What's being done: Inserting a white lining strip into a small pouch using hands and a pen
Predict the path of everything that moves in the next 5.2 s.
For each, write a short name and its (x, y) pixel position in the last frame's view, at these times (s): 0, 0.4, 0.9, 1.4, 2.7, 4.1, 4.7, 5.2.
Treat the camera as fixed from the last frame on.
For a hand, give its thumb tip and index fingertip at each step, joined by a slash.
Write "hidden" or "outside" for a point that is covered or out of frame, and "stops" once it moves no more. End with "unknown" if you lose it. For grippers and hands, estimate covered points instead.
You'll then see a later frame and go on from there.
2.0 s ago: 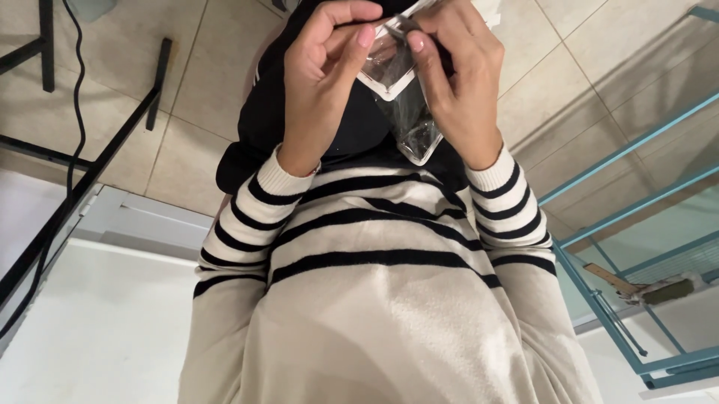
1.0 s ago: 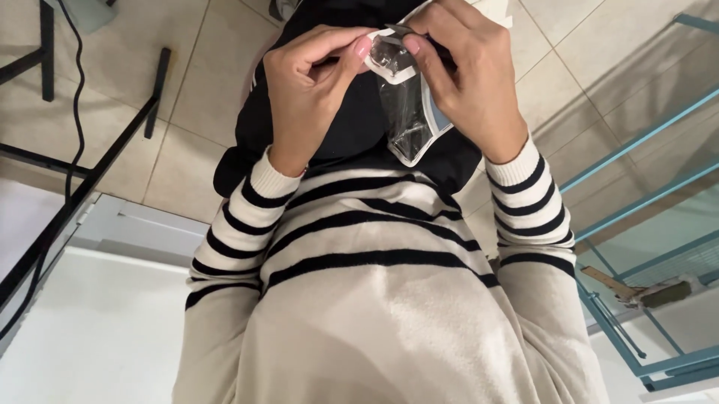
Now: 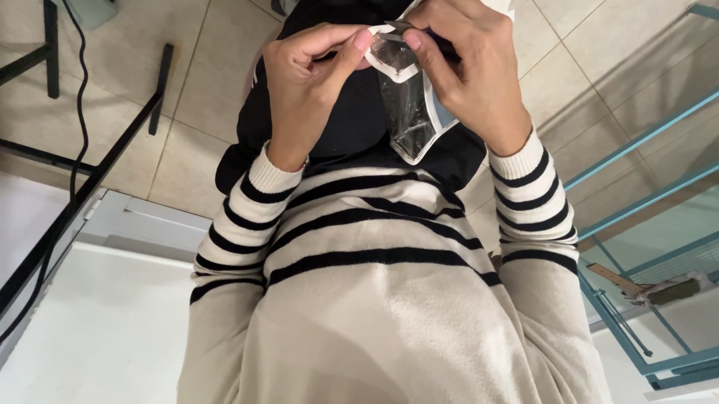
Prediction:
clear plastic pouch with white trim: (411, 90) (411, 90) (419, 96) (424, 86) (443, 60) (438, 52) (482, 128) (505, 190)
purple-handled thread snips: (427, 39) (433, 31) (413, 33) (457, 12) outside outside (456, 241) (586, 219)
left hand: (371, 36)/(378, 30) (373, 37)/(382, 35) (374, 36)/(381, 43) (401, 28)/(411, 6) outside (245, 31)/outside (443, 114)/(425, 80) (497, 187)/(496, 169)
right hand: (406, 22)/(410, 36) (418, 14)/(413, 25) (377, 33)/(389, 17) (403, 18)/outside outside outside (446, 201)/(450, 185) (541, 167)/(577, 145)

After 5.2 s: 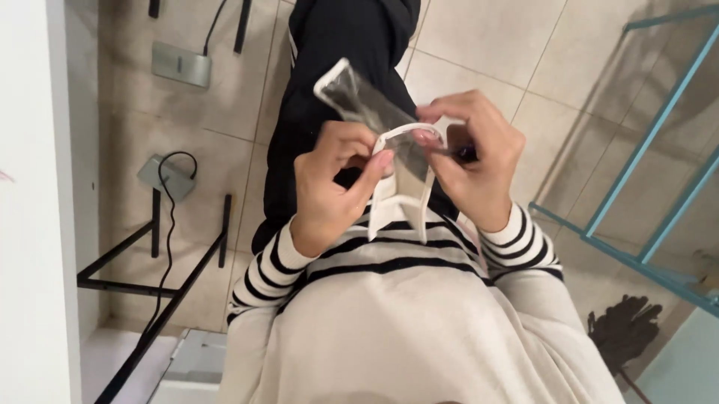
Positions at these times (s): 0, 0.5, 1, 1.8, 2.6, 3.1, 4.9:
clear plastic pouch with white trim: (395, 151) (409, 198) (400, 163) (393, 161) (392, 161) (391, 161) (370, 191)
purple-handled thread snips: (463, 151) (445, 122) (418, 158) (411, 159) (412, 153) (418, 147) hidden
left hand: (388, 151)/(376, 138) (382, 164)/(387, 162) (392, 149)/(397, 142) (386, 150)/(390, 148) (383, 149)/(386, 144) (379, 149)/(384, 148) (364, 181)/(358, 185)
right hand: (409, 128)/(422, 107) (399, 146)/(407, 114) (426, 162)/(413, 184) (419, 154)/(416, 187) (416, 155)/(418, 191) (424, 148)/(416, 178) unknown

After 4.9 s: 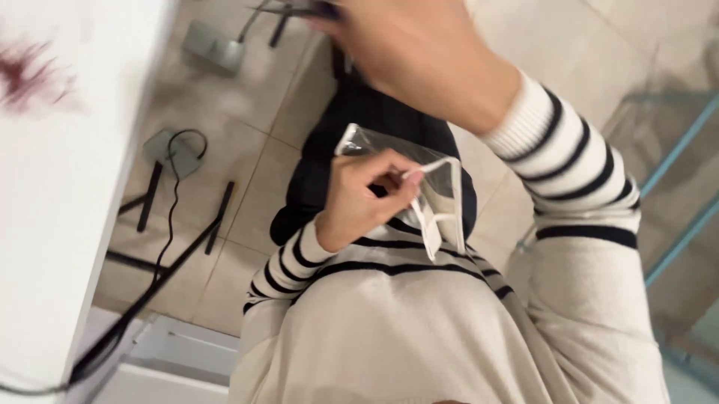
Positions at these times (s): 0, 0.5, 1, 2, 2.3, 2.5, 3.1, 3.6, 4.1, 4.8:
clear plastic pouch with white trim: (427, 185) (409, 172) (396, 180) (408, 176) (412, 176) (413, 176) (414, 174) (415, 172) (415, 173) (405, 152)
pen-like seam ripper: hidden hidden hidden (435, 153) (434, 151) (436, 152) (449, 155) (450, 156) (450, 160) hidden
left hand: (423, 175)/(416, 178) (403, 165)/(406, 163) (386, 165)/(383, 148) (403, 146)/(402, 150) (405, 141)/(407, 150) (405, 144)/(407, 153) (407, 147)/(408, 156) (409, 148)/(410, 158) (412, 150)/(408, 163) (418, 153)/(417, 159)

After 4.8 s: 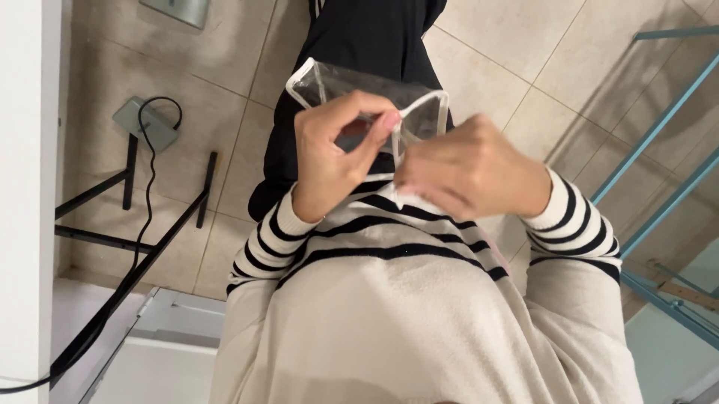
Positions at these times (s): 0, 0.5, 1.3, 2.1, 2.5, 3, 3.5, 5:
clear plastic pouch with white trim: (382, 112) (388, 119) (386, 134) (379, 110) (375, 110) (376, 111) (376, 110) (392, 118)
pen-like seam ripper: hidden hidden (461, 102) (445, 133) (443, 131) (434, 130) (431, 127) (497, 122)
left hand: (398, 113)/(396, 120) (384, 109)/(391, 120) (398, 125)/(389, 116) (389, 125)/(397, 125) (393, 127)/(398, 131) (388, 124)/(402, 131) (394, 124)/(404, 129) (401, 135)/(407, 119)
right hand: (403, 182)/(404, 191) (399, 119)/(396, 117) (410, 94)/(422, 92) (426, 126)/(422, 153) (426, 126)/(426, 157) (426, 127)/(428, 139) (425, 120)/(427, 142) (448, 97)/(466, 77)

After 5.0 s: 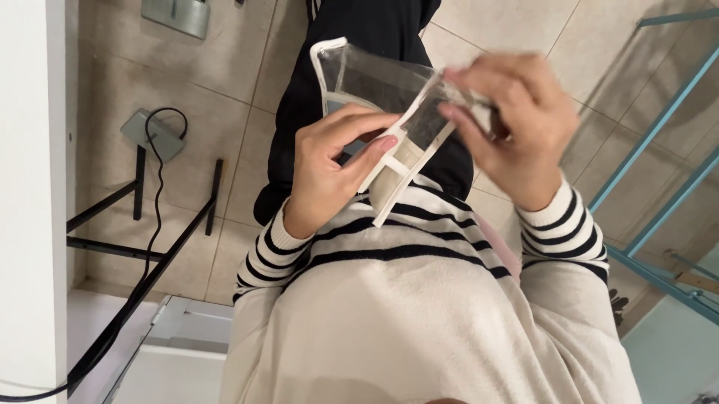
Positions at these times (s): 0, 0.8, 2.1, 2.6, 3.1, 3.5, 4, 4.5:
clear plastic pouch with white trim: (388, 118) (411, 140) (408, 132) (395, 167) (378, 136) (378, 137) (383, 134) (392, 134)
pen-like seam ripper: (492, 118) (505, 99) (511, 69) (465, 93) (425, 114) (396, 129) (398, 131) (468, 83)
left hand: (397, 134)/(402, 119) (403, 143)/(407, 129) (383, 142)/(386, 129) (384, 168)/(390, 165) (346, 121)/(360, 117) (353, 131)/(368, 125) (361, 136)/(375, 126) (363, 136)/(376, 125)
right hand: (442, 95)/(459, 75) (476, 83)/(475, 93) (499, 34)/(473, 42) unknown

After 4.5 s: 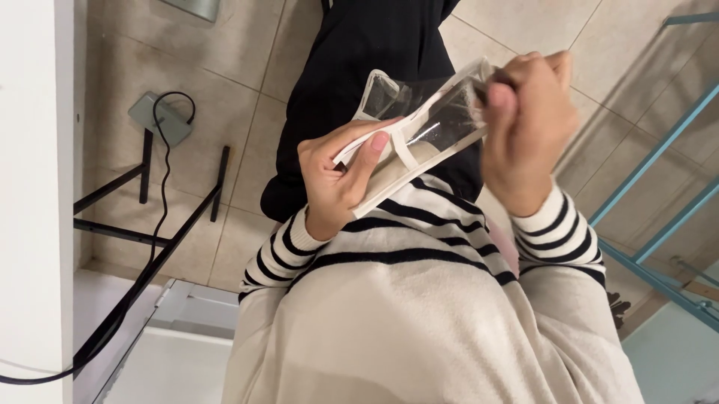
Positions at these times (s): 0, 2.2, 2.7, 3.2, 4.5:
clear plastic pouch with white trim: (413, 132) (423, 129) (400, 138) (399, 135) (416, 119)
purple-handled thread snips: hidden hidden hidden (235, 17) (419, 136)
left hand: (383, 134)/(396, 122) (396, 124)/(415, 111) (402, 125)/(403, 111) (366, 108)/(357, 89) (380, 134)/(393, 127)

